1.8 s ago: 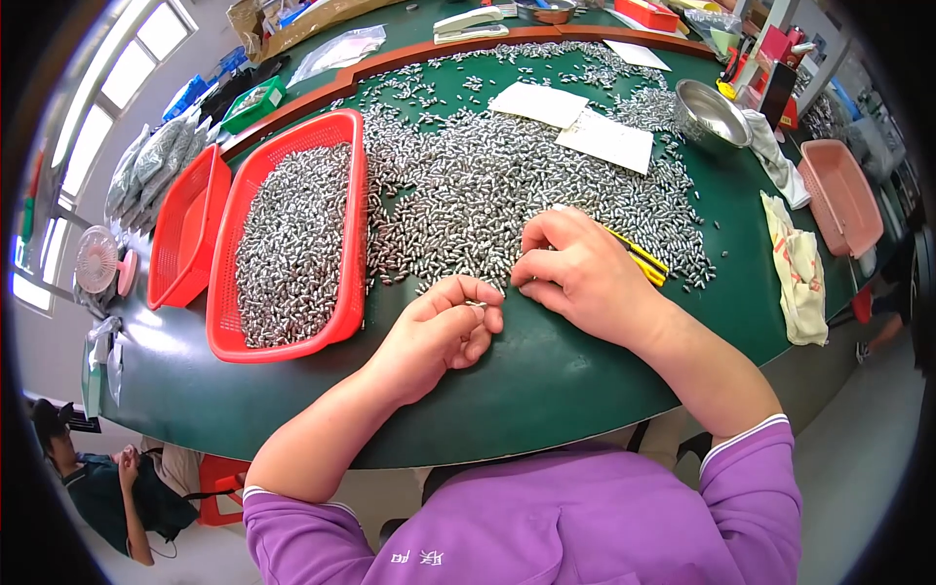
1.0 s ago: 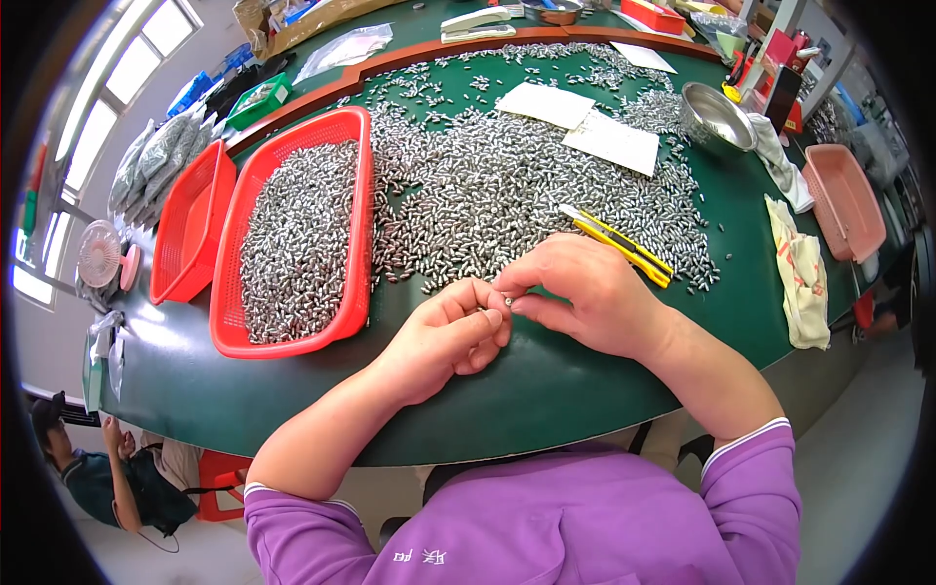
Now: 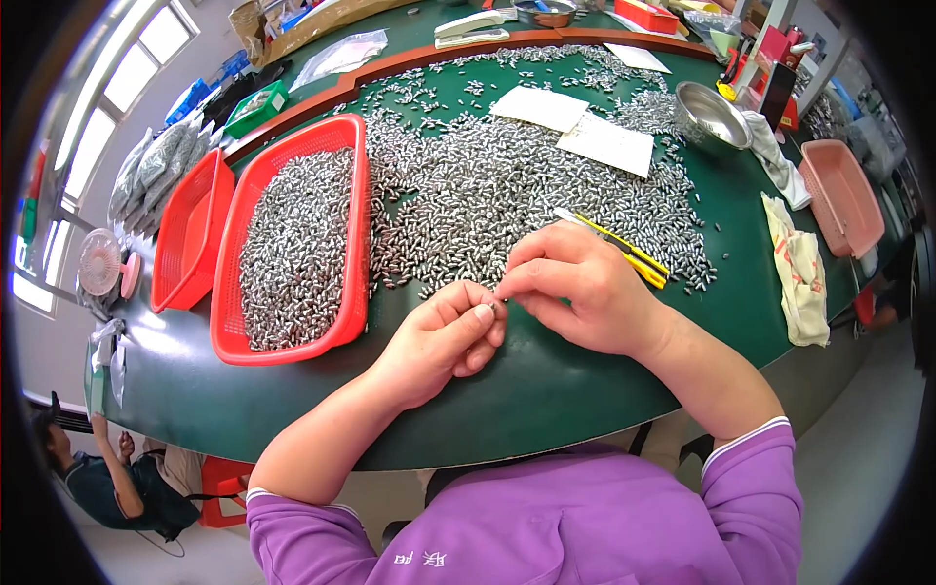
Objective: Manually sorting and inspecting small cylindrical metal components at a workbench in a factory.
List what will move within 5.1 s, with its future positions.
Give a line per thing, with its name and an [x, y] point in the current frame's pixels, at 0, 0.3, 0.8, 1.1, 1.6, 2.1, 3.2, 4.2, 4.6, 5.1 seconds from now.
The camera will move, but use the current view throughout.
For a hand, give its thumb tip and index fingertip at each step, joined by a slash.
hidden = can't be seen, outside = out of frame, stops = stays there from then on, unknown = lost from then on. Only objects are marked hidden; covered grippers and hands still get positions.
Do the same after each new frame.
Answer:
yellow utility knife: [622, 249] [616, 243] [609, 235] [567, 291] [538, 333] [537, 335] hidden [630, 263] stops
left hand: [485, 306]/[498, 307] [482, 305]/[490, 306] [485, 334]/[475, 322] [482, 339]/[471, 324] [480, 333]/[469, 329] [477, 334]/[465, 332] [469, 298]/[468, 299] [495, 320]/[500, 317] [489, 308]/[497, 309] [475, 291]/[496, 300]
right hand: [522, 299]/[508, 291] [554, 253]/[546, 225] [599, 227]/[601, 205] [550, 298]/[545, 273] [529, 344]/[519, 321] [523, 343]/[515, 322] [547, 248]/[539, 231] [510, 323]/[500, 307] [514, 309]/[507, 294] [535, 270]/[528, 258]

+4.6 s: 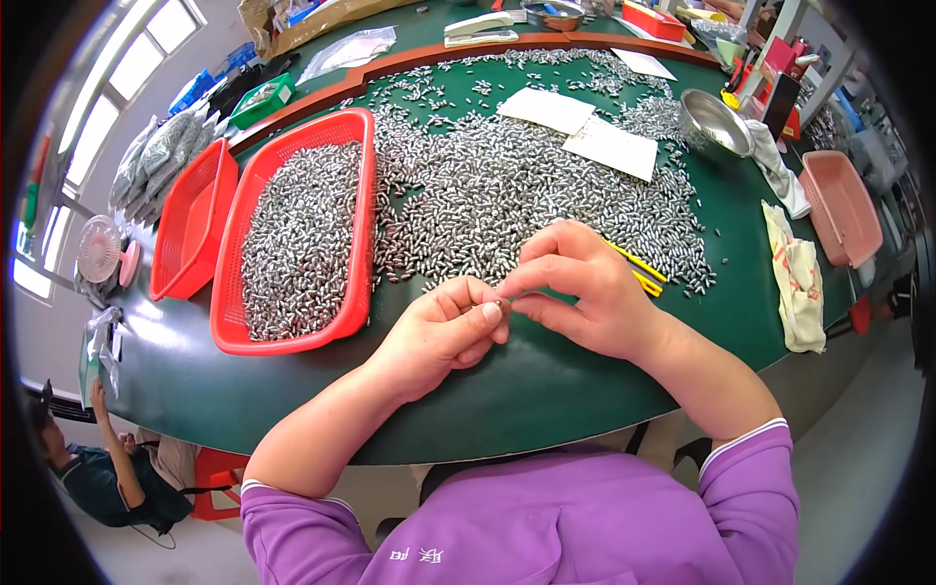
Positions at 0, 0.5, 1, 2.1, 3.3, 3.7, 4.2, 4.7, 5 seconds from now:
left hand: [492, 305]/[500, 306] [479, 288]/[499, 297] [468, 283]/[489, 290] [474, 283]/[486, 298] [494, 307]/[500, 307] [491, 304]/[498, 305] [471, 296]/[487, 284] [482, 302]/[492, 301] [493, 310]/[498, 309]
right hand: [517, 306]/[512, 291] [539, 269]/[532, 257] [536, 295]/[536, 286] [532, 302]/[531, 290] [519, 299]/[509, 286] [520, 307]/[507, 293] [533, 296]/[524, 287] [523, 302]/[523, 292] [513, 315]/[509, 300]

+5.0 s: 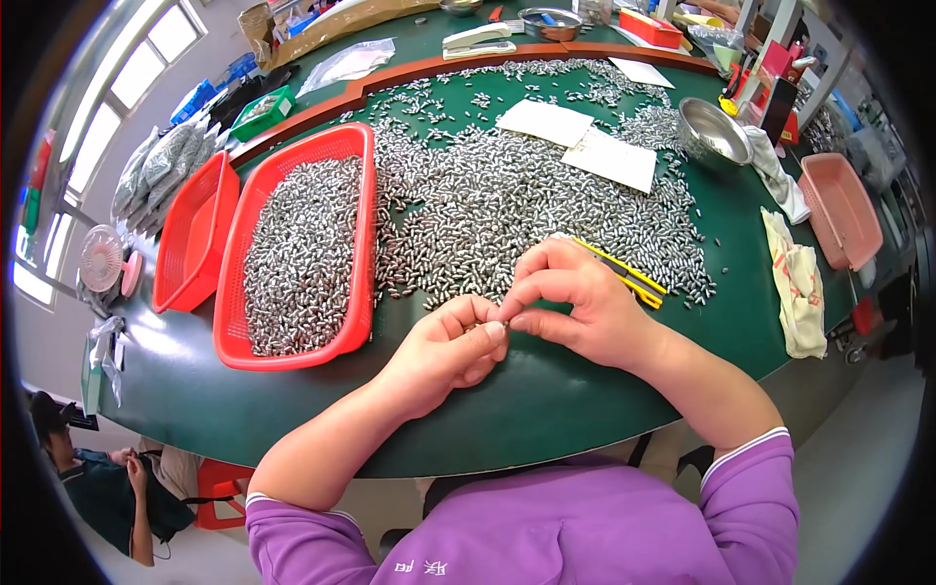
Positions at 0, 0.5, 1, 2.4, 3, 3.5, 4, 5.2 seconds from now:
handful of small metal cylinders: hidden hidden hidden hidden hidden [464, 320] [467, 327] [476, 343]
left hand: [494, 324]/[499, 323] [491, 315]/[498, 316] [478, 300]/[494, 310] [493, 323]/[498, 323] [488, 314]/[497, 316] [461, 293]/[482, 296] [465, 295]/[482, 303] [484, 312]/[496, 316]
right hand: [514, 329]/[510, 316] [525, 320]/[507, 308] [541, 281]/[522, 270] [513, 328]/[509, 316] [521, 322]/[513, 307] [531, 303]/[521, 293] [533, 311]/[533, 301] [519, 314]/[505, 298]

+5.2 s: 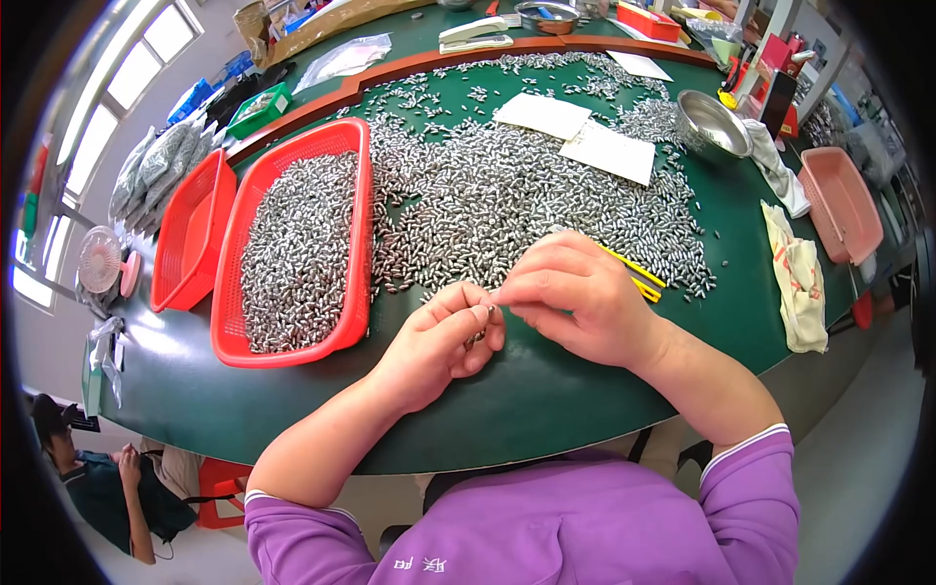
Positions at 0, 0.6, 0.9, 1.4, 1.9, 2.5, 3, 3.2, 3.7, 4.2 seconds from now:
yellow utility knife: hidden hidden hidden [594, 233] [536, 324] [533, 343] [541, 351] [542, 350] [551, 356] [584, 228]
handful of small metal cylinders: [474, 338] [474, 335] [471, 335] [453, 333] [454, 334] [455, 335] [454, 337] [455, 336] [453, 333] [442, 312]
left hand: [482, 306]/[494, 310] [476, 299]/[492, 311] [476, 301]/[488, 310] [487, 326]/[478, 318] [478, 341]/[468, 327] [478, 340]/[467, 333] [479, 341]/[465, 334] [477, 341]/[464, 334] [477, 340]/[464, 333] [473, 308]/[465, 304]
right hand: [516, 308]/[502, 292] [521, 305]/[505, 294] [545, 269]/[535, 257] [594, 242]/[596, 223] [531, 340]/[520, 311] [525, 349]/[507, 327] [522, 348]/[505, 327] [520, 347]/[503, 326] [521, 345]/[500, 325] [570, 229]/[563, 195]

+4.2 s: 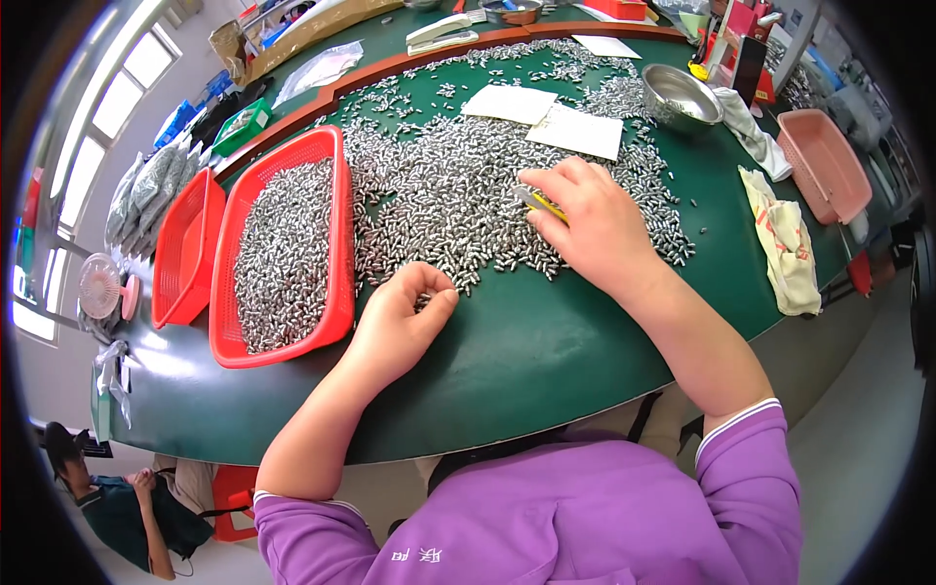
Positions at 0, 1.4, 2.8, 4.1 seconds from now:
yellow utility knife: [550, 208] [587, 234] stops
handful of small metal cylinders: [423, 301] hidden hidden [456, 314]
left hand: [451, 294]/[444, 292] [428, 292]/[427, 283] [470, 314]/[472, 303] [452, 286]/[469, 299]
right hand: [538, 210]/[528, 178] [475, 251]/[476, 241] [484, 314]/[460, 305] [488, 291]/[473, 279]

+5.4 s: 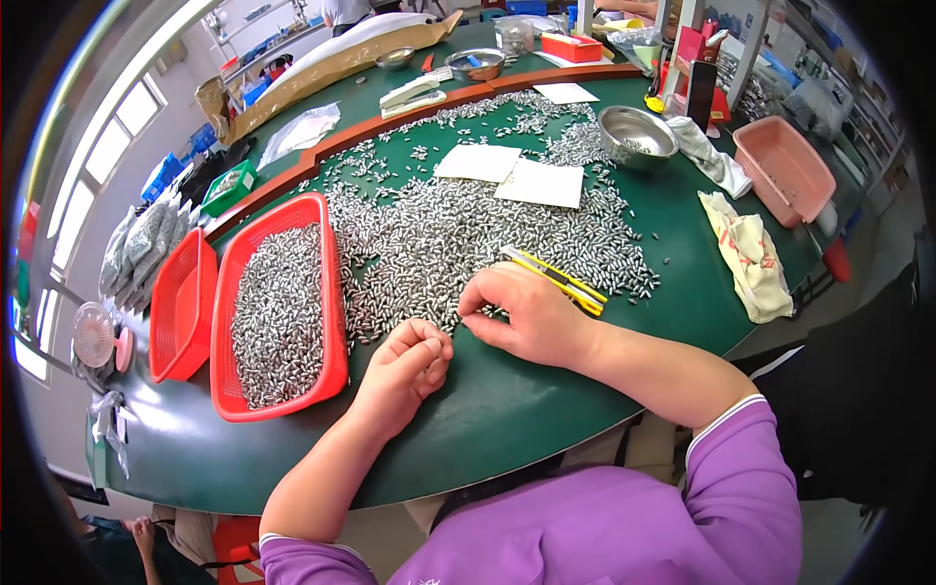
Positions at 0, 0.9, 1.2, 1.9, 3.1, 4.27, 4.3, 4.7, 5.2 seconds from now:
yellow utility knife: [560, 279] [560, 279] [560, 279] [560, 279] [493, 360] [526, 254] [528, 255] [559, 275] [559, 275]
left hand: [434, 342]/[435, 339] [417, 329]/[431, 347] [419, 329]/[432, 343] [430, 338]/[435, 340] [441, 371]/[433, 363] [440, 354]/[433, 353] [439, 349]/[434, 347] [432, 348]/[432, 344] [458, 355]/[460, 350]
right hand: [473, 319]/[474, 310] [472, 340]/[431, 319] [475, 343]/[437, 324] [522, 257]/[508, 224] [485, 368]/[468, 349] [511, 266]/[498, 242] [516, 259]/[504, 233] [488, 326]/[485, 319] [484, 318]/[483, 307]

